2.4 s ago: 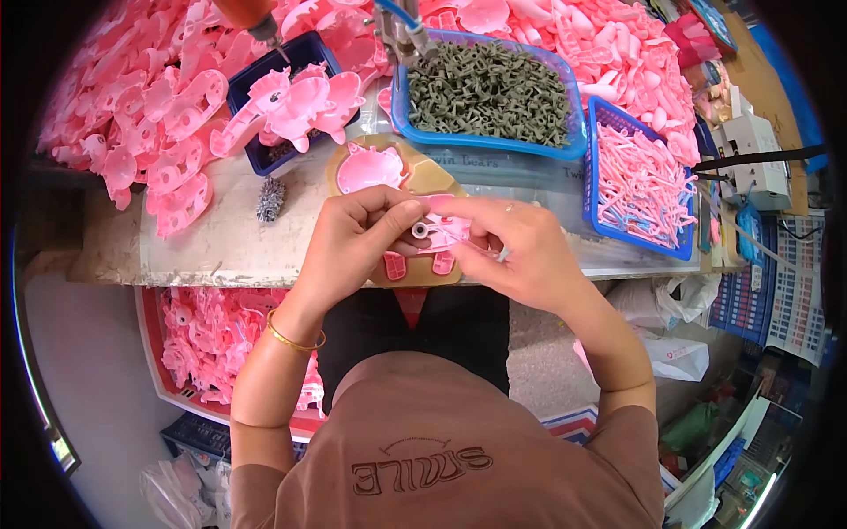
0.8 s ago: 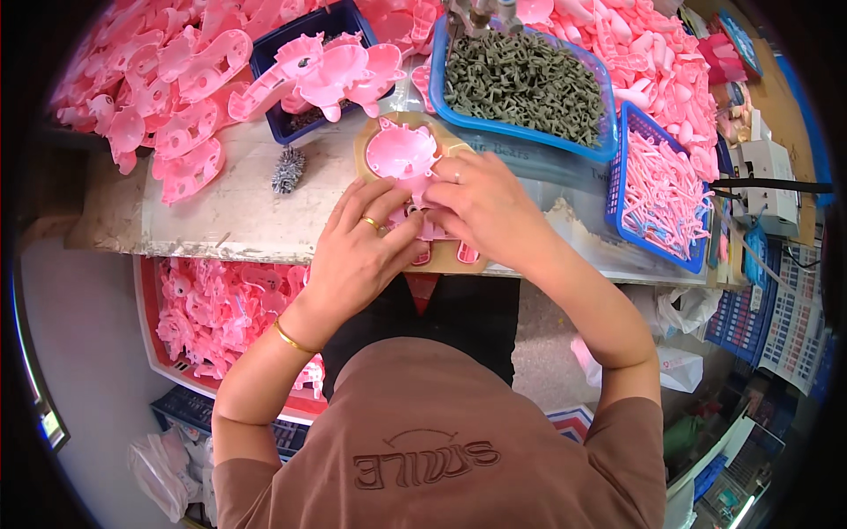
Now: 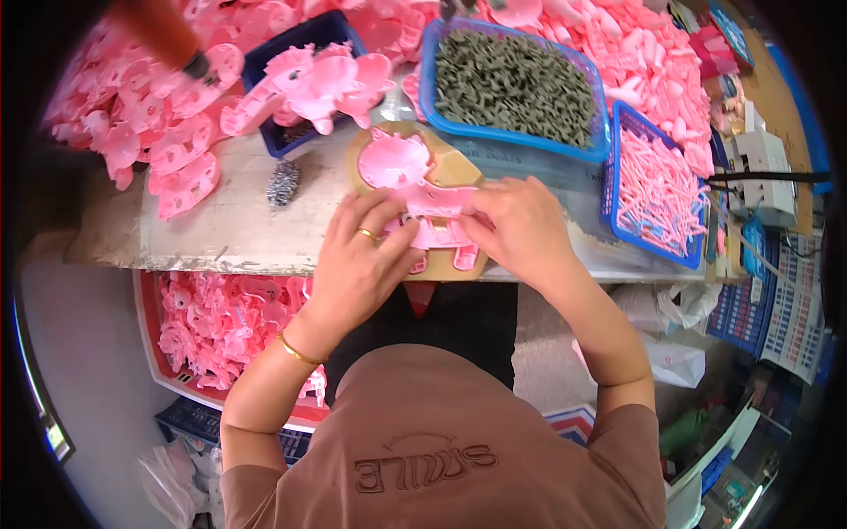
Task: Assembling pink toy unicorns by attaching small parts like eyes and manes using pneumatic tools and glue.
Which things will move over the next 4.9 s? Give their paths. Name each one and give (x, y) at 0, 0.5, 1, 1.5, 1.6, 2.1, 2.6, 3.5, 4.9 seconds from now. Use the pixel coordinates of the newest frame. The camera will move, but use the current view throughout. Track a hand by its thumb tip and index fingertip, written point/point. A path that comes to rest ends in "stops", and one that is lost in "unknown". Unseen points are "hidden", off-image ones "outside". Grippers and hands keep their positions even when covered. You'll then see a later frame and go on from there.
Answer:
orange electric screwdriver: (156, 26) outside outside outside outside (474, 25) (507, 52) (568, 98) hidden
black and silver pneumatic screwdriver with blue hose: (473, 21) (473, 21) (473, 21) hidden hidden hidden hidden hidden (524, 66)
left hand: (413, 253)/(413, 225) (305, 159)/(302, 153) (309, 124)/(310, 126) (299, 136)/(299, 129) (303, 135)/(299, 132) (419, 231)/(409, 217) (442, 238)/(433, 214) (452, 240)/(440, 213) (426, 260)/(427, 230)

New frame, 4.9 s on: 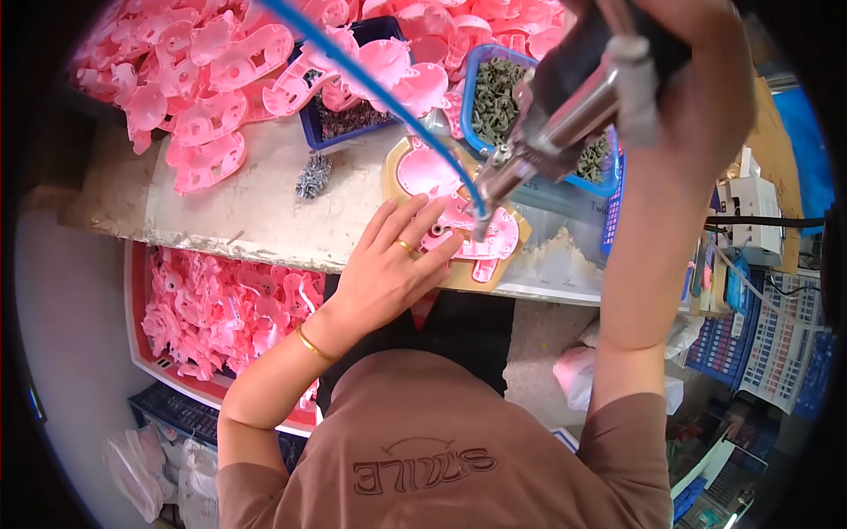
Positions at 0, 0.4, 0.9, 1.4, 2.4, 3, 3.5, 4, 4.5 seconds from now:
pink unicorn body half shell: (457, 214) (457, 214) (457, 214) (457, 214) (457, 214) (456, 215) (211, 333) hidden hidden
thin pink linkage rod: (463, 229) (463, 229) (463, 229) (463, 229) (463, 229) (483, 234) hidden hidden hidden
black and silver pneumatic screwdriver with blue hose: (576, 106) (551, 145) (591, 107) (596, 154) (603, 108) outside stops
pink unicorn leg piece: hidden hidden hidden hidden hidden hidden hidden (529, 225) (474, 252)
left hand: (443, 268)/(449, 240) (448, 268)/(457, 236) (435, 258)/(444, 232) (422, 221)/(425, 220) (336, 183)/(327, 175) (429, 252)/(431, 237) (213, 360)/(201, 327) (486, 279)/(510, 234) (450, 291)/(471, 261)

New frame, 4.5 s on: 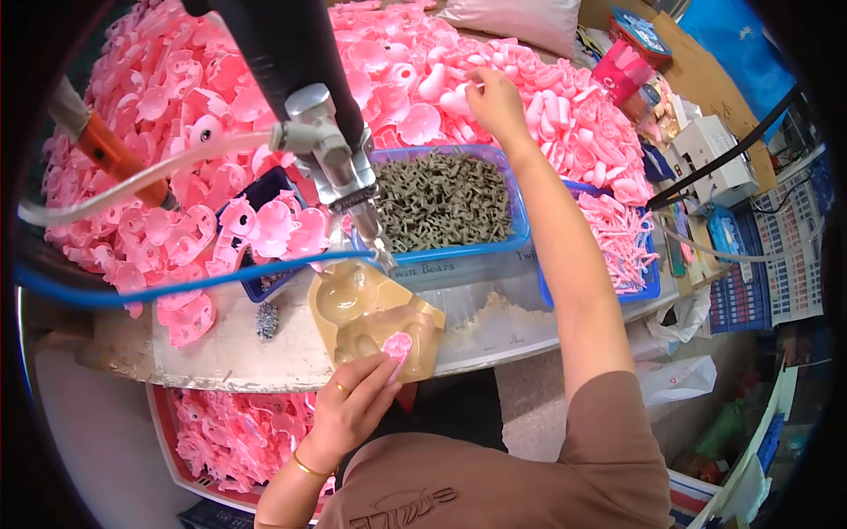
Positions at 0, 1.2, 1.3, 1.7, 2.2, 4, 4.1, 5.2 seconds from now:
pink unicorn leg piece: (396, 352) (382, 353) (398, 348) (414, 360) stops
pink unicorn leg piece: hidden hidden hidden (375, 332) (348, 376) stops
pink unicorn body half shell: hidden hidden hidden (305, 238) (301, 245) (380, 330) (381, 330) (373, 323)
left hand: (392, 386)/(394, 360) (386, 386)/(388, 365) (401, 381)/(406, 359) (422, 392)/(427, 368) (391, 399)/(397, 385) (382, 378)/(366, 337) (383, 375)/(366, 334) (384, 355)/(364, 313)
right hand: (461, 89)/(461, 79) (536, 82)/(544, 78) (537, 90)/(542, 84) (404, 312)/(395, 291) (310, 270)/(303, 242) (434, 354)/(407, 307) (433, 359)/(405, 311) (421, 346)/(407, 305)

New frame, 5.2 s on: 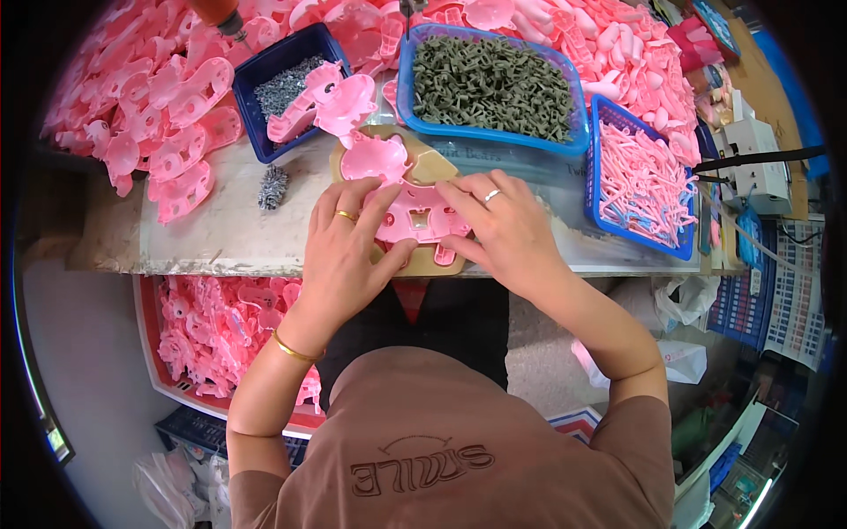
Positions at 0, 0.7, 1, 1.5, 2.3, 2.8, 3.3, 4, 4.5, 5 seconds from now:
small olive green plastic crank: hidden hidden (499, 120) (424, 209) (453, 202) (418, 216) (412, 211) (419, 224) (409, 207) (389, 209)
thin pink linkage rod: hidden hidden hidden hidden hidden (454, 197) (432, 205) (439, 225) (419, 207) (395, 214)
left hand: (406, 243)/(394, 188) (416, 245)/(418, 211) (433, 213)/(445, 174) (420, 217)/(426, 197) (449, 213)/(450, 199) (405, 196)/(413, 196) (395, 195)/(399, 193) (404, 202)/(410, 201) (376, 191)/(388, 187) (374, 238)/(378, 217)
right hand: (451, 239)/(446, 187) (494, 85)/(503, 84) (510, 121)/(503, 130) (604, 155)/(604, 149) (652, 130)/(659, 112) (450, 199)/(473, 180) (442, 221)/(448, 215) (444, 231)/(436, 209) (425, 212)/(420, 195) (406, 227)/(408, 214)

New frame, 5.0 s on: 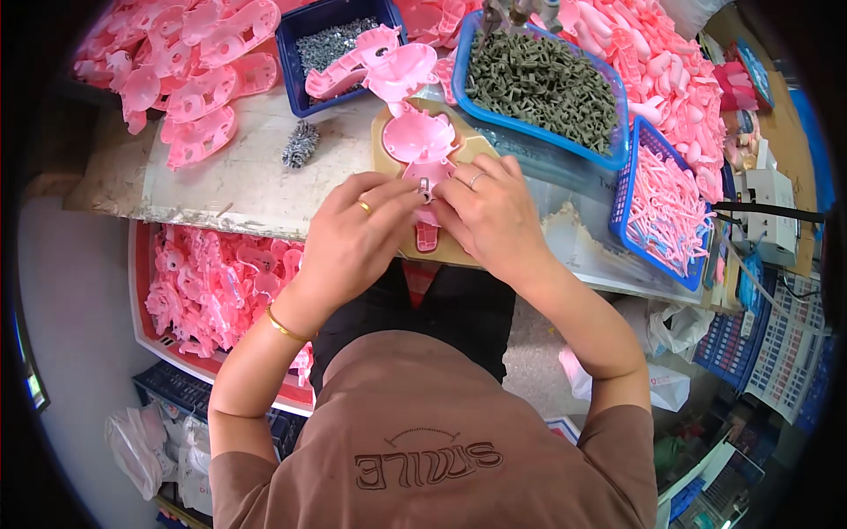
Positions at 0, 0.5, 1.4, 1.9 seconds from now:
thin pink linkage rod: (431, 193) (432, 197) (451, 199) (466, 201)
left hand: (406, 214)/(415, 193) (417, 234)/(421, 205) (414, 231)/(427, 202) (340, 103)/(342, 87)
right hand: (437, 209)/(443, 196) (442, 206)/(439, 192) (472, 204)/(483, 196) unknown

